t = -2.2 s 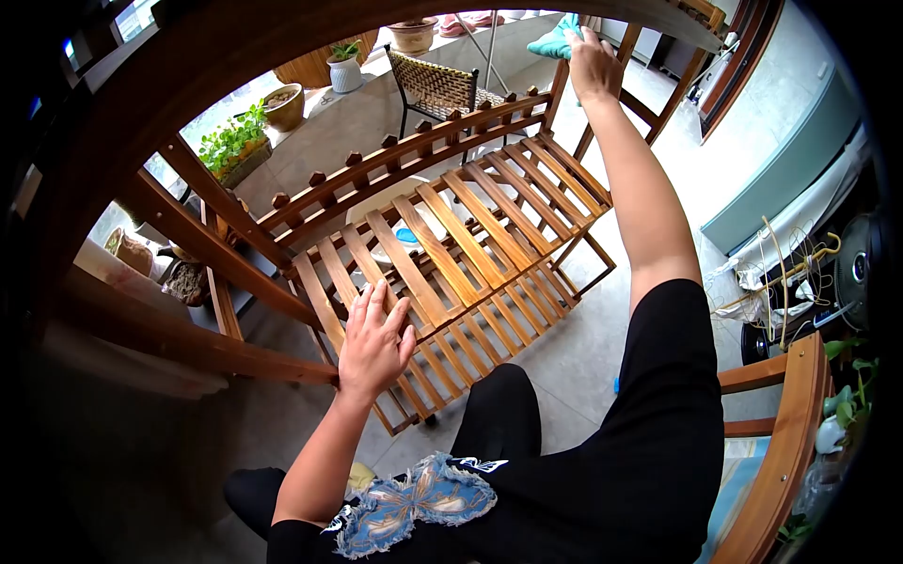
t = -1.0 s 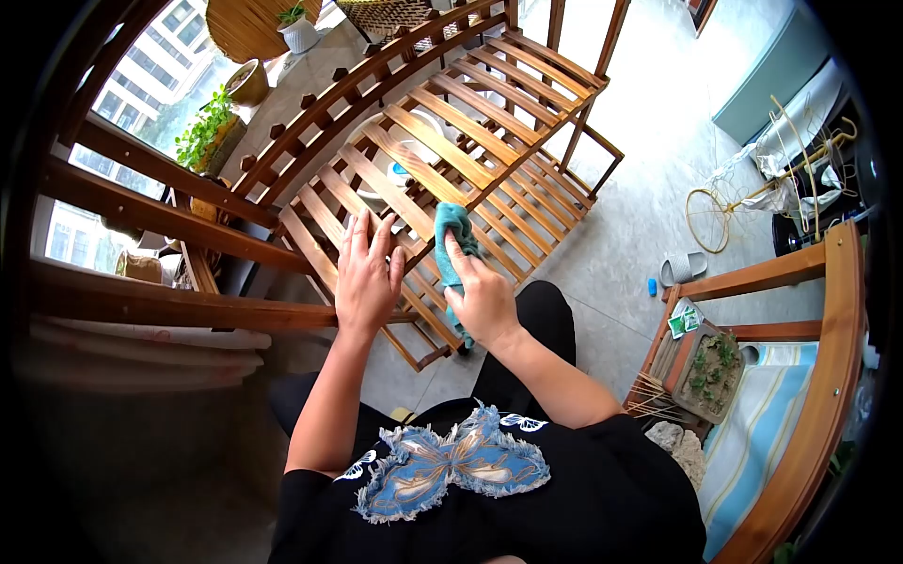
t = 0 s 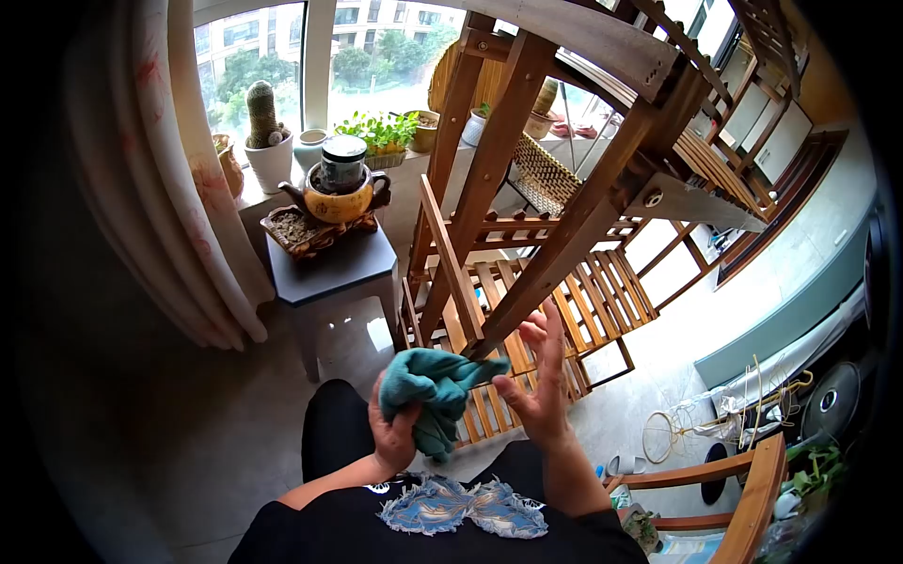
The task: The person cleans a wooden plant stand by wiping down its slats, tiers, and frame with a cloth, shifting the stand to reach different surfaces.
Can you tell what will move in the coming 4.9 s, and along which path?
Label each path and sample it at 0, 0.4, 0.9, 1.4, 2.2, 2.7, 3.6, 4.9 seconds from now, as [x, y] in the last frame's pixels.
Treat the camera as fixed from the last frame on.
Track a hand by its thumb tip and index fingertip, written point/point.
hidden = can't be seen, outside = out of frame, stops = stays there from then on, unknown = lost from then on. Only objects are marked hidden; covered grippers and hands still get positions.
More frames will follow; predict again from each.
teal cleaning cloth: [435, 389] [369, 249] [467, 266] [453, 234] hidden hidden hidden hidden
left hand: [395, 392]/[388, 358] [364, 266]/[360, 227] [473, 284]/[492, 243] [392, 208]/[399, 183] unknown
right hand: [481, 372]/[542, 293] [458, 317]/[487, 294] [433, 342]/[469, 304] [479, 383]/[506, 342] unknown

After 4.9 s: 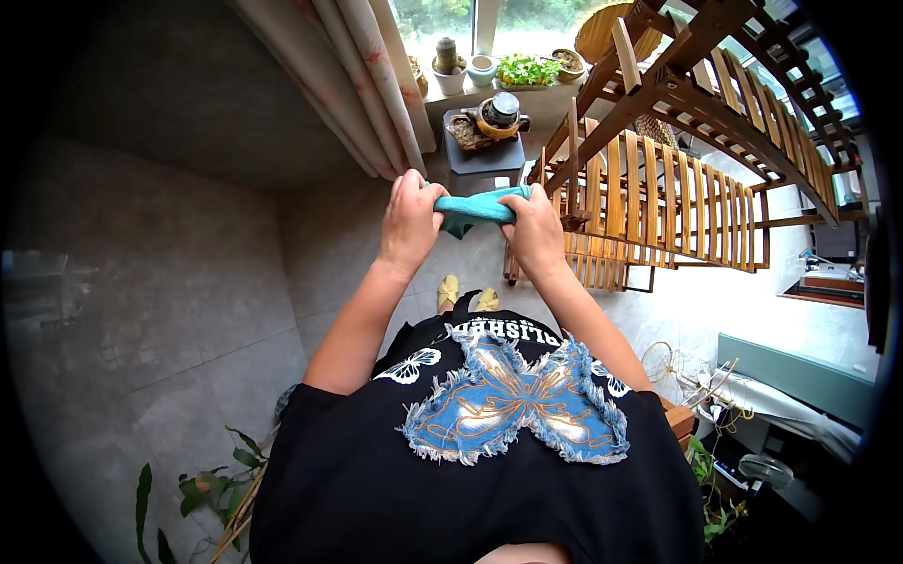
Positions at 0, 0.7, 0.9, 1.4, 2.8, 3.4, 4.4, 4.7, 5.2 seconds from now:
teal cleaning cloth: [478, 207] [506, 197] [511, 175] [541, 191] [502, 96] hidden [705, 6] outside outside
left hand: [437, 215]/[444, 194] [478, 174]/[481, 164] [535, 213]/[522, 162] [482, 224]/[479, 198] [514, 91]/[517, 75] unknown
right hand: [495, 232]/[501, 196] [542, 171]/[535, 170] [552, 164]/[525, 155] [585, 165]/[556, 146] [809, 123]/[809, 93] [783, 111]/[795, 100] [782, 129]/[789, 121] stops

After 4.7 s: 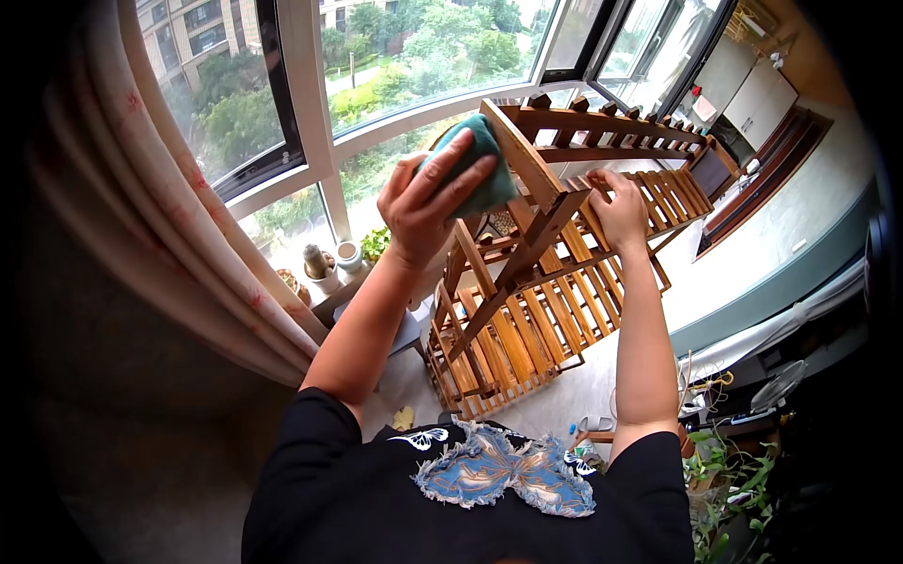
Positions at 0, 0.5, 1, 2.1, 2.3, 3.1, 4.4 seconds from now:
teal cleaning cloth: [473, 166] [432, 171] [464, 219] [459, 228] [453, 230] [454, 270] [483, 300]
left hand: [474, 183]/[488, 162] [432, 178]/[429, 151] [448, 235]/[476, 212] [445, 246]/[464, 208] [426, 250]/[456, 213] [439, 280]/[457, 237] [473, 309]/[488, 282]

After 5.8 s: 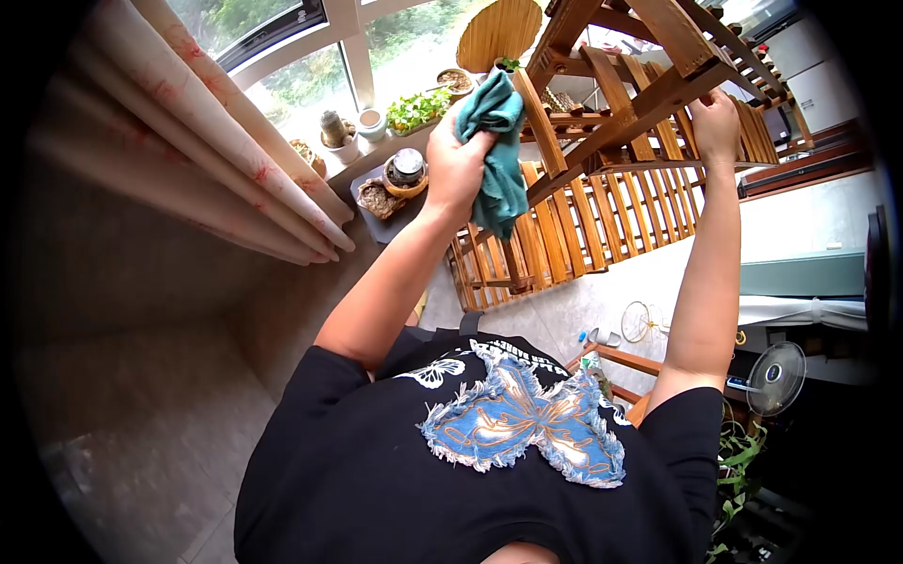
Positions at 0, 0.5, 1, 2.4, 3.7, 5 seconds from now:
teal cleaning cloth: [494, 148] [501, 182] [500, 139] [471, 193] [506, 248] [449, 238]
left hand: [495, 127]/[489, 98] [507, 181]/[508, 149] [490, 158]/[505, 122] [458, 197]/[468, 168] [486, 271]/[517, 249] [443, 219]/[443, 194]
right hand: [684, 85]/[683, 75] [690, 88]/[690, 78] [696, 87]/[694, 81] [700, 94]/[702, 91] [681, 85]/[680, 71] [678, 77]/[678, 65]

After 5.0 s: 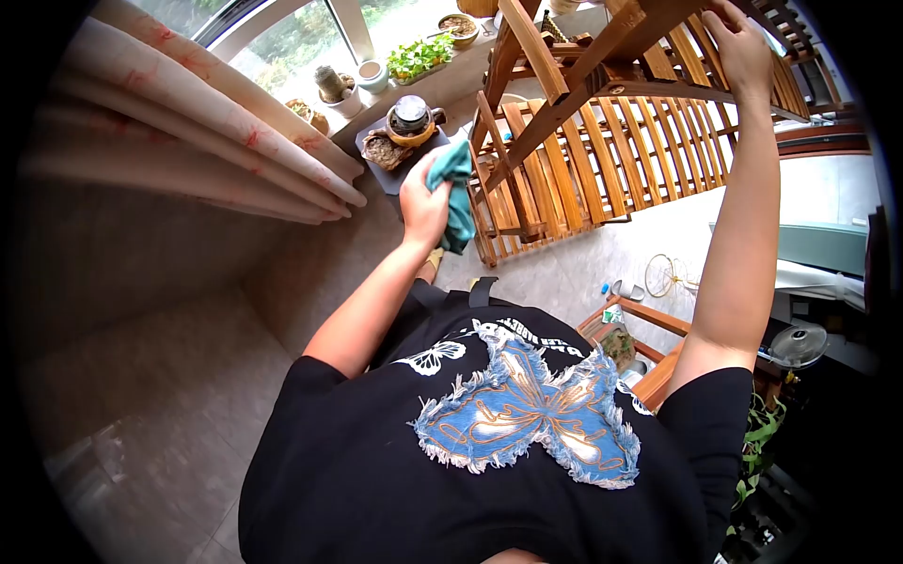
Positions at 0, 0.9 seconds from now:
teal cleaning cloth: [454, 190] [480, 175]
left hand: [447, 169]/[445, 142] [487, 170]/[491, 149]
right hand: [711, 16]/[709, 4] [728, 30]/[735, 32]

